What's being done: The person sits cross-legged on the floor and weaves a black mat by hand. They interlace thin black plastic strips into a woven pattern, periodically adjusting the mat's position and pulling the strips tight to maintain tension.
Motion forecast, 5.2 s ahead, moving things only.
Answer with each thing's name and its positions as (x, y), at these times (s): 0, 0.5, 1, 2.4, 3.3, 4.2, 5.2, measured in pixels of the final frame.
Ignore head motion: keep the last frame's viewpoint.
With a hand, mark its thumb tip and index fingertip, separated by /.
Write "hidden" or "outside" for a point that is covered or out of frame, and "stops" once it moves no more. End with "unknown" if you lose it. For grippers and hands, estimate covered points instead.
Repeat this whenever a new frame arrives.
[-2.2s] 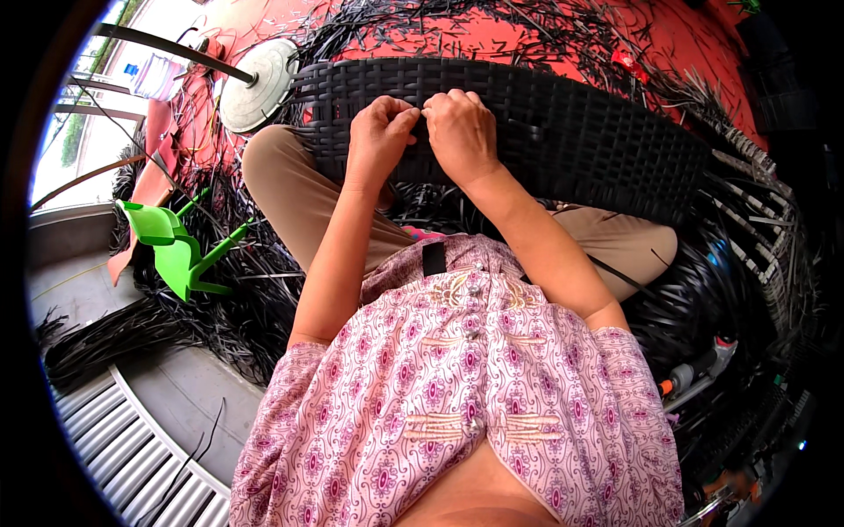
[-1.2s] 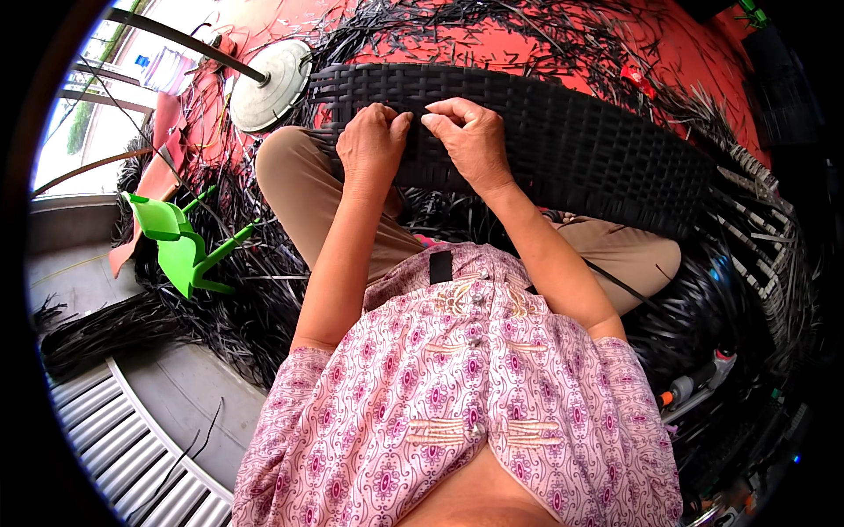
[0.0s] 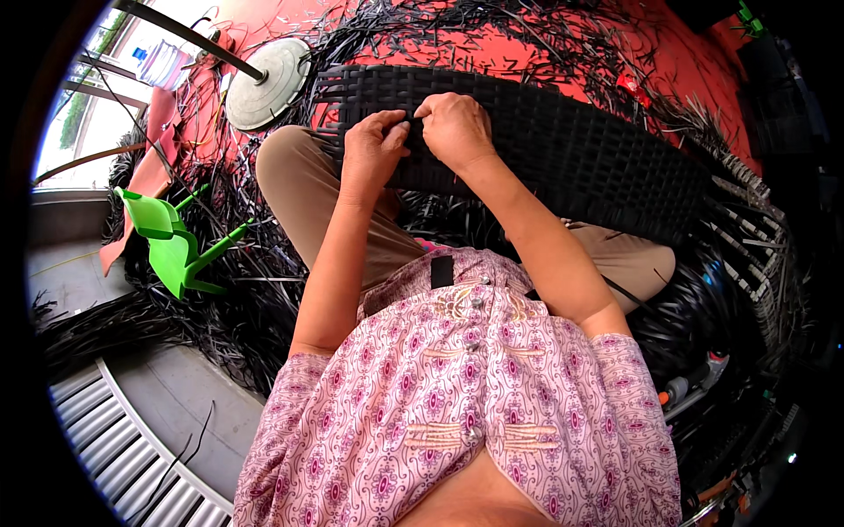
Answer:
black woven mat: (520, 137) (521, 142) (526, 141) (516, 136) (504, 129) stops
left hand: (407, 124)/(404, 114) (382, 113)/(380, 120) (340, 116)/(335, 123) (372, 120)/(368, 114) (325, 120)/(326, 126) (347, 113)/(338, 116) (326, 110)/(331, 113)
right hand: (427, 121)/(422, 115) (418, 124)/(422, 112) (378, 124)/(377, 111) (394, 117)/(390, 116) (358, 126)/(356, 107) (365, 116)/(371, 118) (350, 131)/(357, 118)

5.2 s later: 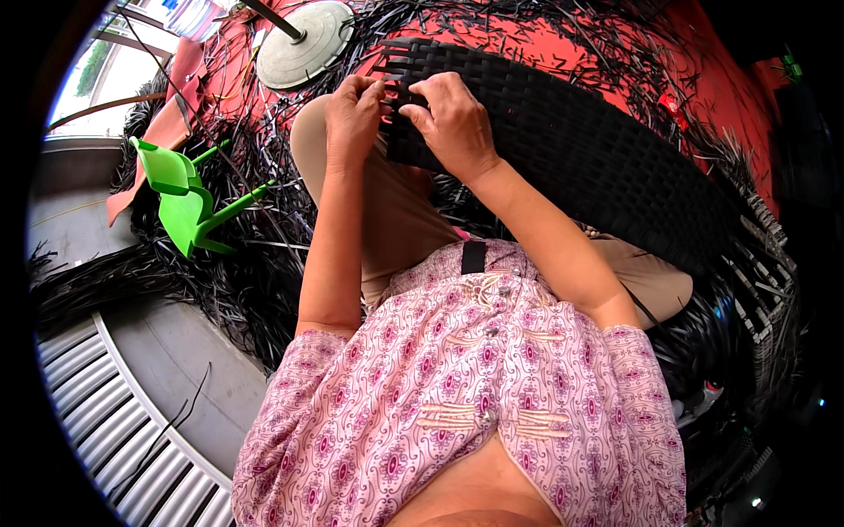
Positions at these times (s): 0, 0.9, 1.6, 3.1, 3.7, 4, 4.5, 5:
black woven mat: (570, 134) (572, 143) (573, 150) (579, 145) (574, 141) (565, 138) (568, 145) (592, 156)
left hand: (381, 82)/(384, 86) (383, 78)/(387, 81) (390, 79)/(388, 75) (383, 83)/(371, 83) (490, 137)/(488, 113) (497, 133)/(488, 113) (488, 132)/(471, 106) (476, 121)/(462, 100)
right hand: (408, 110)/(419, 97) (473, 154)/(479, 122) (472, 158)/(477, 129) (503, 152)/(526, 123) (504, 151)/(525, 123) (508, 152)/(526, 124) (508, 150)/(527, 124) (531, 162)/(553, 138)

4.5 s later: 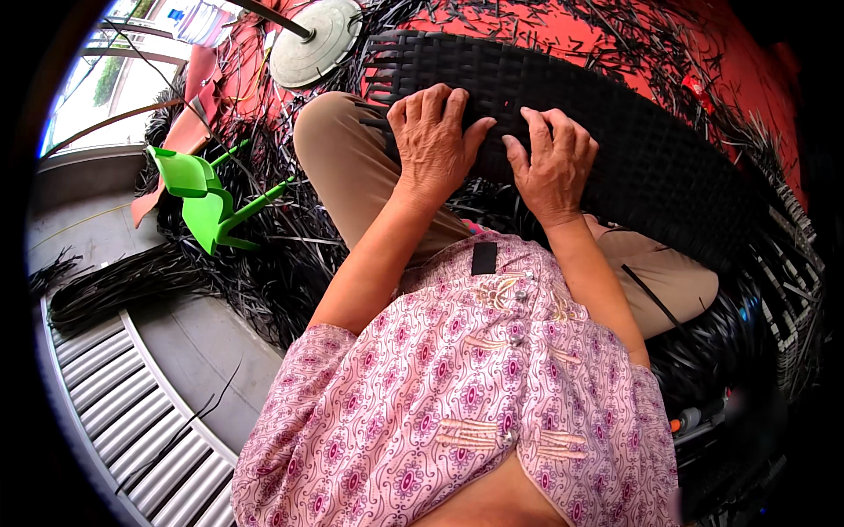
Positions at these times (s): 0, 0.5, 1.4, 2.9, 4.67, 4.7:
black woven mat: (575, 129) (604, 141) (609, 130) (566, 128) (576, 131) (576, 131)
left hand: (488, 120)/(466, 94) (475, 110)/(458, 88) (458, 101)/(438, 81) (575, 160)/(592, 143) (638, 186)/(654, 186) (638, 186)/(654, 186)
right hand: (511, 138)/(527, 109) (536, 150)/(558, 123) (653, 169)/(674, 168) (684, 241)/(680, 243) (670, 213)/(675, 211) (670, 213)/(674, 211)

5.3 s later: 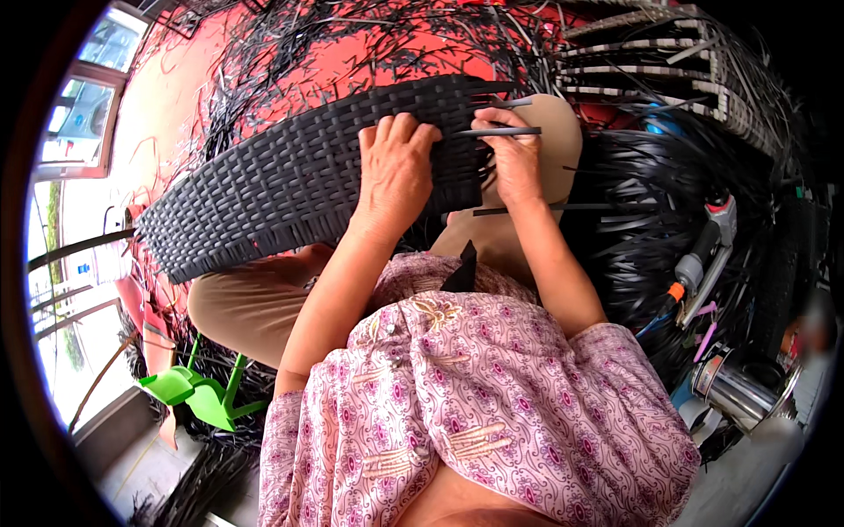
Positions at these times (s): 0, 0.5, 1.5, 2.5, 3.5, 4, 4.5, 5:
black woven mat: (316, 166) (317, 177) (310, 179) (306, 184) stops
left hand: (424, 153)/(438, 138) (437, 181)/(443, 144) (412, 179)/(401, 148) (363, 174)/(355, 154) (355, 172)/(353, 154) (358, 173)/(359, 155) stops
right hand: (473, 125)/(477, 116) (487, 120)/(495, 109) (494, 120)/(503, 111) (551, 126)/(564, 107) (415, 149)/(414, 143) (430, 136)/(432, 132) (435, 138)/(438, 135) (436, 142)/(443, 138)

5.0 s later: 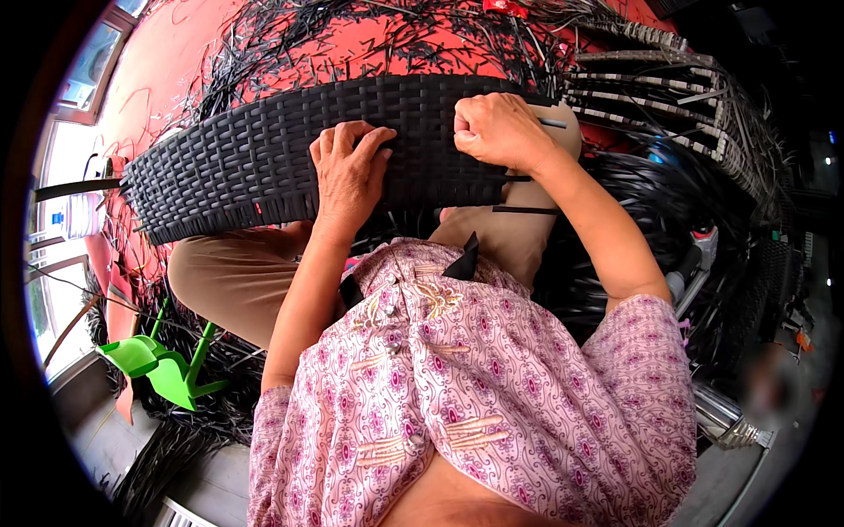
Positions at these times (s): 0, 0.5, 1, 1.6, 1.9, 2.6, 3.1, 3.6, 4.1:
black woven mat: (324, 148) (328, 146) (319, 151) (311, 151) stops
left hand: (386, 152)/(392, 133) (420, 152)/(431, 131) (426, 156)/(433, 132) (436, 187)/(436, 157) (436, 188)/(435, 157) (436, 190)/(438, 158) (332, 167)/(328, 150) (318, 159)/(309, 143) (332, 155)/(327, 141)
right hand: (467, 133)/(471, 131) (462, 130)/(469, 127) (462, 126)/(470, 122) (359, 126)/(368, 119) (356, 127)/(367, 120) (357, 123)/(363, 119) (355, 123)/(364, 116) (350, 147)/(356, 137) (354, 153)/(353, 145)

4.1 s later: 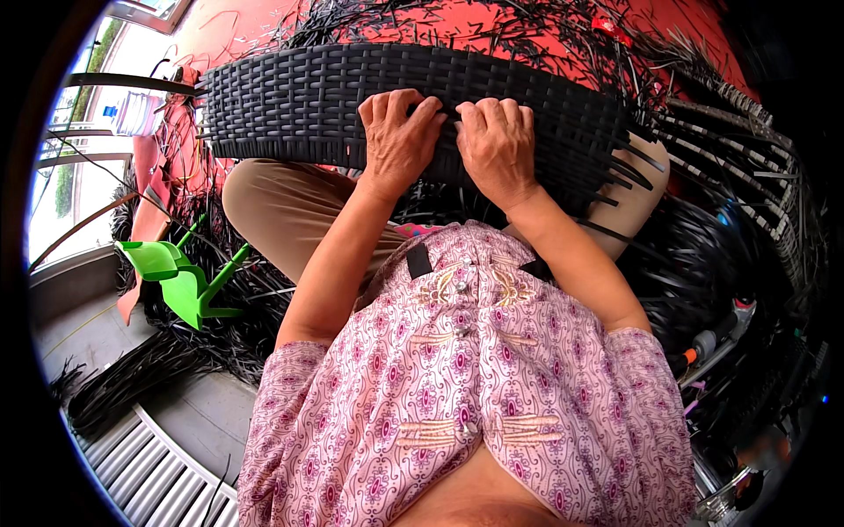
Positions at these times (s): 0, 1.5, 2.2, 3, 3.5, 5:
black woven mat: (415, 111) (426, 114) (423, 114) (425, 114) (436, 114) (470, 94)
left hand: (440, 118)/(440, 103) (443, 121)/(437, 105) (441, 121)/(438, 104) (441, 122)/(438, 105) (438, 123)/(434, 106) (430, 96)/(426, 80)
right hand: (464, 123)/(466, 115) (471, 153)/(485, 116) (483, 148)/(502, 119) (510, 157)/(533, 132) (542, 172)/(570, 147) (596, 157)/(605, 141)

